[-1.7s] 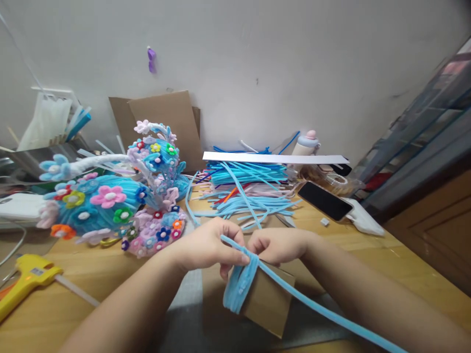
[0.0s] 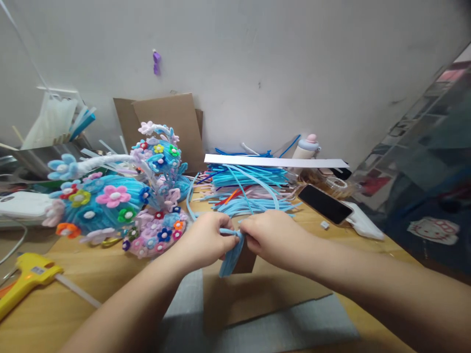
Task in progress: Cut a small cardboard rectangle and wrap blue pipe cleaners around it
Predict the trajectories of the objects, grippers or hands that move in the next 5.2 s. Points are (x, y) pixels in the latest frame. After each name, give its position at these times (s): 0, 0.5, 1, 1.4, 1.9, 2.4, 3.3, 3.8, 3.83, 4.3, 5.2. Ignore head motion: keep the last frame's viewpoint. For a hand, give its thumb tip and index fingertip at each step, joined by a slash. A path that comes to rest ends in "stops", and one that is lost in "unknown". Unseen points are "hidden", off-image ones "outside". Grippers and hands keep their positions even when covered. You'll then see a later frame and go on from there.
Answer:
small cardboard rectangle: (245, 259) (243, 231) (238, 226) (242, 223) (244, 225) (241, 229) (252, 278) (260, 285) (260, 285) (250, 225) (260, 267)
looped light blue pipe cleaner bundle: (232, 254) (237, 228) (234, 220) (238, 221) (240, 224) (235, 229) (228, 265) (234, 270) (235, 270) (233, 228) (249, 277)
left hand: (237, 239)/(232, 242) (236, 217)/(231, 223) (235, 223)/(237, 224) (239, 224)/(241, 229) (238, 228)/(242, 232) (234, 231)/(235, 237) (236, 242)/(229, 241) (241, 242)/(236, 241) (241, 242)/(235, 240) (235, 218)/(224, 220) (253, 249)/(244, 257)
right hand: (248, 234)/(249, 238) (248, 216)/(244, 219) (244, 206)/(243, 203) (247, 210)/(250, 201) (250, 213)/(251, 193) (244, 220)/(245, 215) (257, 241)/(246, 244) (266, 251)/(255, 243) (267, 250)/(256, 242) unknown

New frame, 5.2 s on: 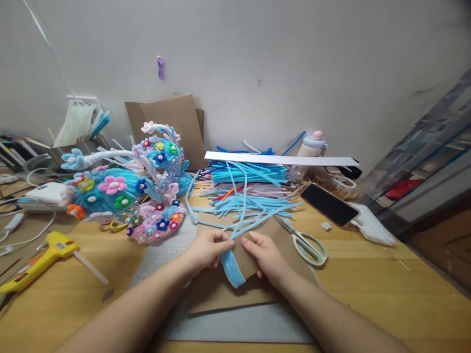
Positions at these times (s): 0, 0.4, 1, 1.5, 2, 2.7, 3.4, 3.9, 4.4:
small cardboard rectangle: (244, 259) (244, 255) (234, 227) (235, 226) (235, 227) (240, 246) (247, 262) (266, 242) hidden
looped light blue pipe cleaner bundle: (232, 267) (234, 266) (234, 241) (235, 239) (235, 240) (229, 258) (231, 269) (227, 253) (226, 256)
left hand: (237, 241)/(230, 249) (235, 239)/(227, 247) (223, 229)/(221, 234) (222, 231)/(222, 235) (223, 232)/(221, 235) (229, 235)/(222, 243) (236, 242)/(228, 251) (228, 235)/(224, 243) (225, 251)/(228, 244)
right hand: (240, 238)/(239, 247) (246, 232)/(246, 240) (240, 250)/(247, 239) (239, 246)/(249, 239) (240, 246)/(250, 244) (248, 235)/(250, 230) (242, 236)/(240, 248) (265, 225)/(266, 223) (233, 234)/(224, 231)

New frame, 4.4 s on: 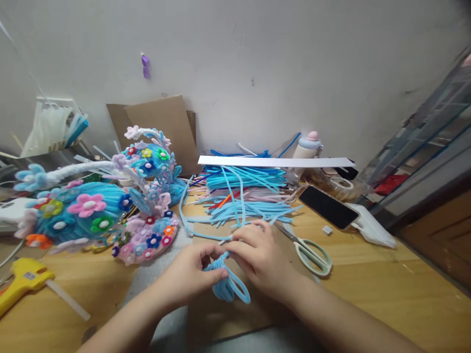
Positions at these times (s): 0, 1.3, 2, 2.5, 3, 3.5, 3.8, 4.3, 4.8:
looped light blue pipe cleaner bundle: (228, 280) (235, 269) (237, 282) (239, 271) (243, 258) (244, 257) (242, 255) (243, 272) (237, 280)
left hand: (227, 273)/(229, 264) (237, 258)/(235, 261) (236, 262)/(231, 262) (239, 273)/(234, 271) (231, 257)/(228, 255) (233, 263)/(224, 266) (233, 263)/(223, 259) (233, 259)/(232, 265) (232, 275)/(228, 283)
right hand: (235, 254)/(225, 250) (233, 251)/(233, 246) (233, 256)/(237, 254) (238, 247)/(238, 247) (241, 240)/(243, 248) (244, 238)/(246, 245) (241, 240)/(244, 242) (238, 251)/(238, 255) (233, 279)/(234, 274)

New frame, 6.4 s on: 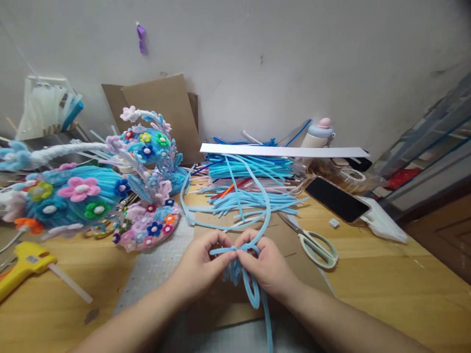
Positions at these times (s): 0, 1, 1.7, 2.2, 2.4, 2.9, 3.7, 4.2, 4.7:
looped light blue pipe cleaner bundle: (241, 269) (238, 269) (241, 279) (238, 261) (240, 258) (239, 264) (236, 263) (238, 274) (239, 274)
left hand: (238, 251)/(232, 252) (236, 245)/(228, 249) (236, 247)/(226, 250) (236, 248)/(228, 249) (226, 254)/(231, 254) (235, 247)/(229, 253) (230, 239)/(223, 242) (238, 248)/(231, 250) (240, 250)/(232, 251)
right hand: (231, 250)/(240, 251) (233, 250)/(235, 249) (233, 253)/(237, 257) (233, 249)/(236, 248) (234, 255)/(237, 252) (231, 253)/(235, 252) (238, 243)/(235, 242) (234, 250)/(240, 249) (234, 253)/(240, 251)

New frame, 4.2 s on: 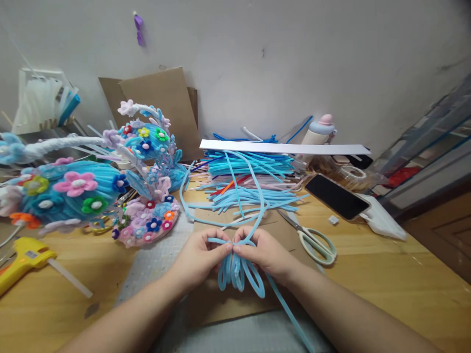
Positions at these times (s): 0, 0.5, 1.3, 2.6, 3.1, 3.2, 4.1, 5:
looped light blue pipe cleaner bundle: (237, 270) (238, 270) (239, 255) (241, 271) (240, 273) (240, 273) (239, 264) (236, 273)
left hand: (237, 244)/(230, 246) (239, 246)/(231, 247) (227, 258)/(237, 256) (240, 247)/(232, 248) (238, 246)/(232, 249) (236, 247)/(232, 249) (236, 244)/(226, 241) (237, 248)/(227, 247)
right hand: (233, 246)/(239, 246) (233, 249)/(239, 247) (241, 256)/(243, 246) (236, 253)/(242, 245) (239, 248)/(239, 249) (239, 248)/(238, 249) (236, 247)/(234, 242) (234, 251)/(236, 249)

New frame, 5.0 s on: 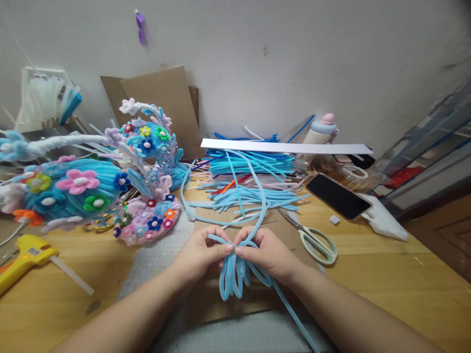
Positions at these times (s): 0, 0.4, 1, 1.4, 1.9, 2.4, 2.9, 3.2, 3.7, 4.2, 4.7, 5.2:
looped light blue pipe cleaner bundle: (237, 272) (237, 264) (234, 271) (238, 268) (243, 271) (241, 263) (239, 266) (236, 268) (238, 270) (237, 262) (234, 263) (235, 277)
left hand: (238, 246)/(228, 246) (235, 241)/(226, 242) (236, 246)/(231, 252) (238, 247)/(230, 246) (237, 252)/(234, 253) (237, 242)/(229, 241) (239, 243)/(229, 243) (238, 245)/(228, 245) (239, 244)/(228, 247) (239, 245)/(231, 244) (238, 247)/(230, 247) (237, 249)/(232, 251)

